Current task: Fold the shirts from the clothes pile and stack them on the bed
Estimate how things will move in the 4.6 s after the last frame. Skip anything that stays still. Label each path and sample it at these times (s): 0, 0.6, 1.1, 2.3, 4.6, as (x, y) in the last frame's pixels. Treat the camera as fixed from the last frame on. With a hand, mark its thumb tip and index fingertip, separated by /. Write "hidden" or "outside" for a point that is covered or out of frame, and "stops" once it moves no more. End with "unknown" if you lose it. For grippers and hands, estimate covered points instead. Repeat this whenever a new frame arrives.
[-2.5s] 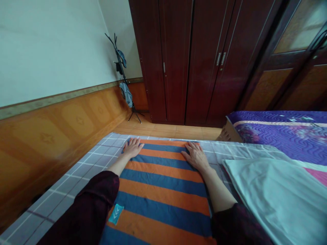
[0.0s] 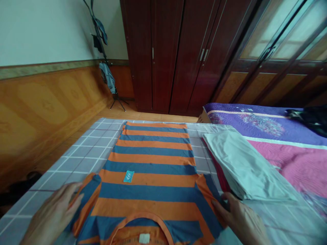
orange and blue striped T-shirt: (151, 170) (145, 171) (144, 171) (142, 169) (157, 158)
right hand: (213, 199)/(220, 201) (224, 205)/(225, 207) (197, 163)/(192, 156) (187, 170)/(188, 171) (152, 236)/(138, 227)

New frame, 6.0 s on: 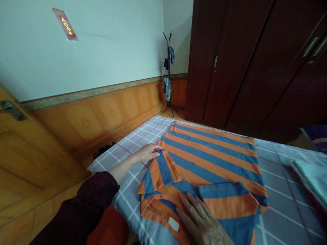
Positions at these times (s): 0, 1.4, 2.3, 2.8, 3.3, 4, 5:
left hand: (159, 155)/(163, 151) (166, 158)/(169, 150) (172, 171)/(172, 158) (181, 154)/(178, 142) (182, 139)/(178, 131) (147, 227)/(160, 207) (144, 197)/(158, 186)

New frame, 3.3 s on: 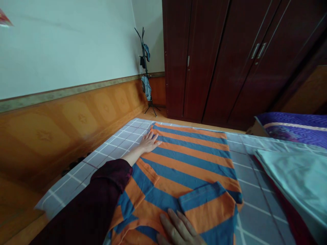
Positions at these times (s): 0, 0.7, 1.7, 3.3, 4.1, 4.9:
orange and blue striped T-shirt: (181, 174) (181, 174) (181, 174) (178, 201) (177, 175) (177, 172)
left hand: (161, 142)/(158, 134) outside/(134, 242) (114, 232)/(131, 213) (132, 228)/(137, 232) (167, 137)/(167, 139) (163, 138)/(162, 140)
right hand: (169, 240)/(157, 231) outside/(153, 238) outside outside (209, 143)/(209, 147) (210, 143)/(210, 147)

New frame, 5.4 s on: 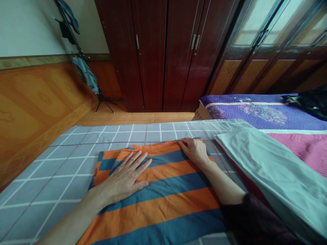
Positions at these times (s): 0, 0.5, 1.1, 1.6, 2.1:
left hand: (148, 184)/(153, 162) (153, 193)/(156, 167) unknown
right hand: (180, 142)/(180, 144) (157, 166)/(155, 158) (162, 160)/(165, 143) (161, 160)/(164, 145) (163, 158)/(166, 143)

